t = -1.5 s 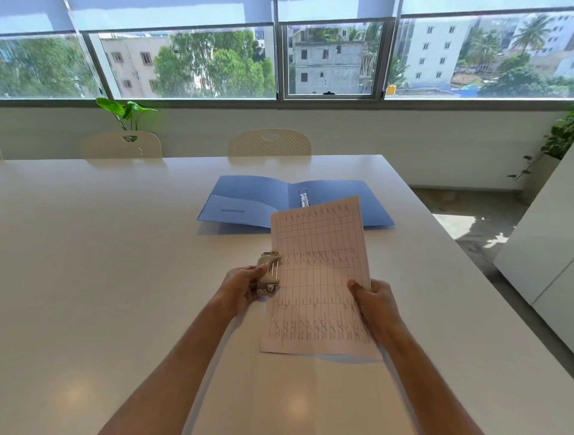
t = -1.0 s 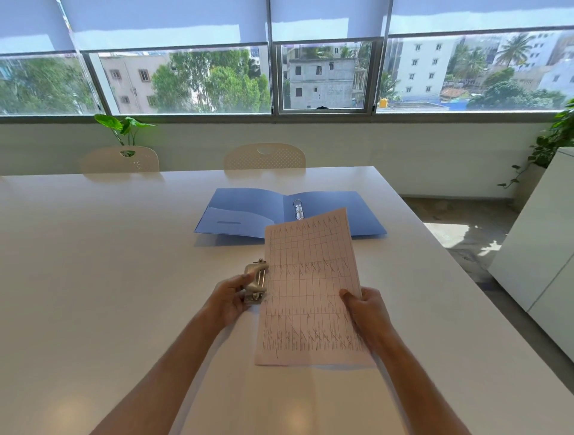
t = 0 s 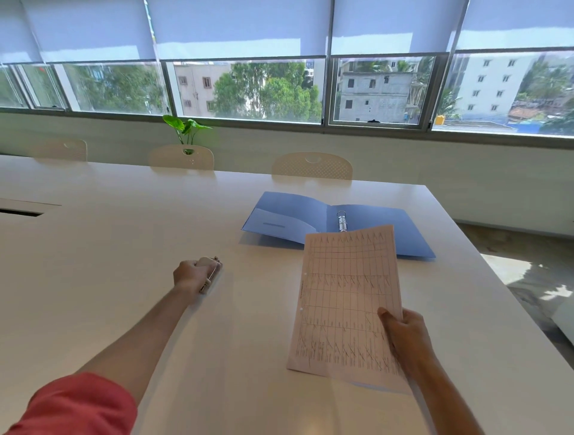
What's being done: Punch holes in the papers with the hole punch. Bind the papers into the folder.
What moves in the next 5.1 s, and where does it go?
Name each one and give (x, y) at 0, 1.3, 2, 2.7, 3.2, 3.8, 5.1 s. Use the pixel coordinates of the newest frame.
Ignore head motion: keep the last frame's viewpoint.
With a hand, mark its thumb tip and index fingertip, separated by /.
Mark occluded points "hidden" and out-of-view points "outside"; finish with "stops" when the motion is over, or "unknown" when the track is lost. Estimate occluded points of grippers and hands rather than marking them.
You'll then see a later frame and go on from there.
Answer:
stack of handwritten papers: (348, 303) (349, 294) (372, 274) (399, 277) (480, 365) (499, 390) (464, 373)
left hand: (217, 263)/(210, 273) (288, 261)/(279, 259) (334, 271)/(343, 273) (361, 287)/(368, 289) (421, 345)/(426, 349) (419, 350)/(419, 353) (272, 222)/(274, 222)
right hand: (382, 312)/(374, 314) (386, 305)/(376, 306) (410, 299)/(403, 295) (442, 297)/(437, 286) (543, 373)/(536, 363) (561, 395)/(564, 378) (437, 266)/(443, 275)

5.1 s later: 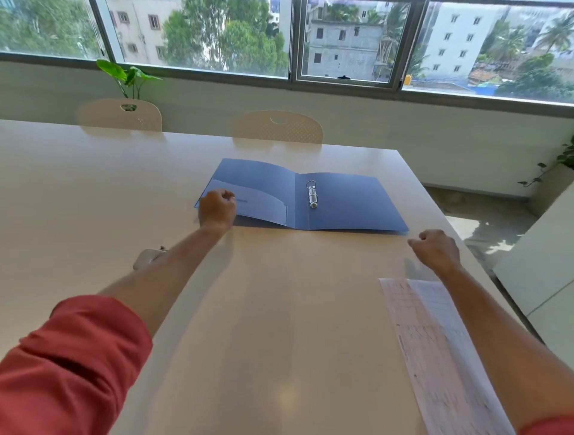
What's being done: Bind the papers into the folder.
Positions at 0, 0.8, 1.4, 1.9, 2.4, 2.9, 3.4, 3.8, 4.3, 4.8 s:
blue ring binder folder: (303, 200) (301, 193) (299, 194) (281, 207) (259, 259) (262, 323) (267, 326) (268, 326) stops
left hand: (230, 199)/(232, 198) (214, 197)/(206, 199) (213, 189)/(211, 183) (176, 191)/(176, 181) (108, 240)/(106, 222) (87, 320)/(93, 302) (88, 341)/(94, 325) (176, 304)/(168, 274) (289, 321)/(290, 317) (283, 318)/(290, 321)
right hand: (412, 242)/(418, 252) (391, 209)/(404, 221) (400, 214)/(404, 217) (399, 218)/(398, 220) (426, 289)/(421, 286) (442, 357)/(440, 357) (446, 374)/(446, 376) (395, 332)/(402, 325) (297, 315)/(292, 312) (302, 320)/(295, 324)

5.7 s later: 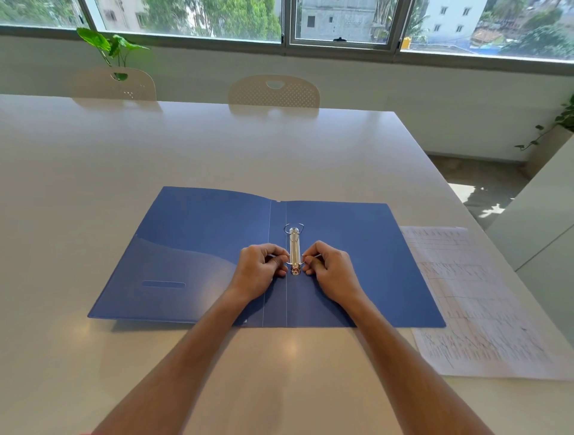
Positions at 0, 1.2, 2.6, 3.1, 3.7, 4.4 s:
stack of handwritten papers: (468, 294) (468, 294) (466, 305) (477, 309) outside (514, 202)
left hand: (281, 257)/(287, 258) (421, 239)/(419, 229) (447, 261)/(428, 233) (444, 247)/(425, 221) (497, 216)/(499, 223) (450, 163)/(453, 152)
right hand: (313, 258)/(306, 261) (467, 259)/(475, 246) (466, 237)/(487, 231) (493, 245)/(488, 254) outside outside

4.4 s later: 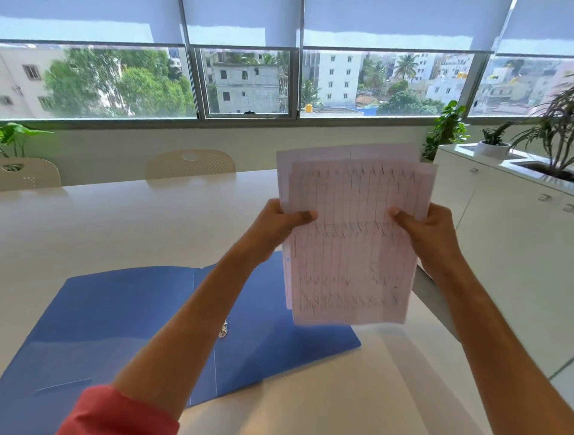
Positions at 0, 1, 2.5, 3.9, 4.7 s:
stack of handwritten papers: (353, 238) (321, 240) (300, 250) (287, 227) (289, 227)
left hand: (314, 215)/(316, 205) (292, 244)/(295, 238) (250, 245)/(253, 244) (247, 224)/(246, 219) (212, 219)/(213, 213)
right hand: (391, 207)/(392, 197) (347, 231)/(353, 219) (354, 248)/(351, 242) (336, 212)/(346, 181) (316, 190)/(311, 193)

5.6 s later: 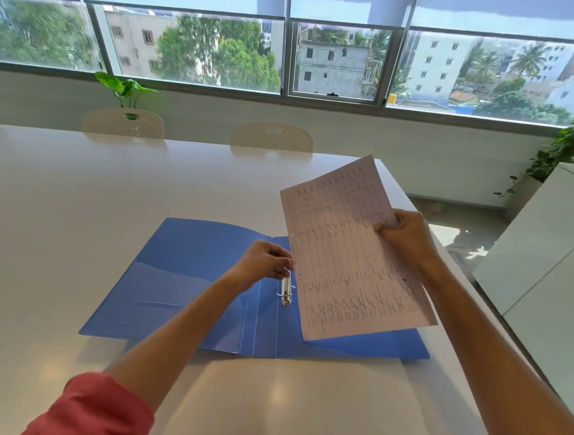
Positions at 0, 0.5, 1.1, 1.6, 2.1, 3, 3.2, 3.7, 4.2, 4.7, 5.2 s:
stack of handwritten papers: (350, 253) (339, 261) (339, 264) (338, 268) (342, 274) (343, 273) (343, 275) (345, 277) (341, 275) (343, 275) (344, 287)
left hand: (291, 261)/(293, 262) (288, 275)/(289, 278) (288, 278)/(287, 282) (287, 282)/(288, 282) (289, 288)/(291, 286) (286, 247)/(283, 248) (288, 252)/(291, 254) (290, 254)/(293, 258) (285, 254)/(287, 260) (287, 255)/(287, 260) (290, 260)/(290, 260)
right hand: (375, 219)/(370, 220) (362, 230)/(356, 232) (361, 232)/(356, 234) (363, 236)/(358, 236) (366, 241)/(361, 241) (369, 241)/(364, 243) (369, 242)/(364, 243) (370, 249)/(365, 248) (366, 244)/(360, 243) (366, 243)/(362, 240) (367, 260)/(366, 256)

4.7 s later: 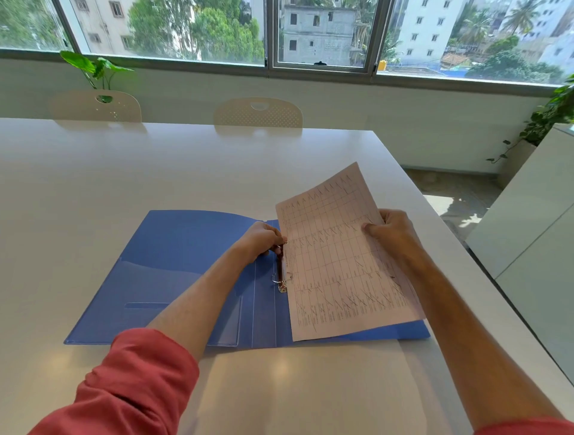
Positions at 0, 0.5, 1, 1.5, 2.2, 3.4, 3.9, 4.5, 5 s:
stack of handwritten papers: (341, 257) (342, 269) (338, 276) (338, 276) (338, 276) (338, 276) (340, 278) (337, 279) (343, 282)
left hand: (281, 239)/(281, 244) (285, 244)/(284, 244) (285, 250)/(282, 242) (282, 256)/(279, 252) (272, 277)/(274, 277) (288, 287)/(285, 277) (296, 291)/(287, 259) (295, 292)/(289, 265) (258, 240)/(264, 248)
right hand: (363, 222)/(358, 219) (365, 239)/(364, 235) (365, 252)/(371, 239) (299, 267)/(300, 246) (294, 273)/(290, 278) (336, 302)/(375, 273) (353, 314)/(403, 304) (356, 313)/(392, 301) (322, 322)/(316, 272)

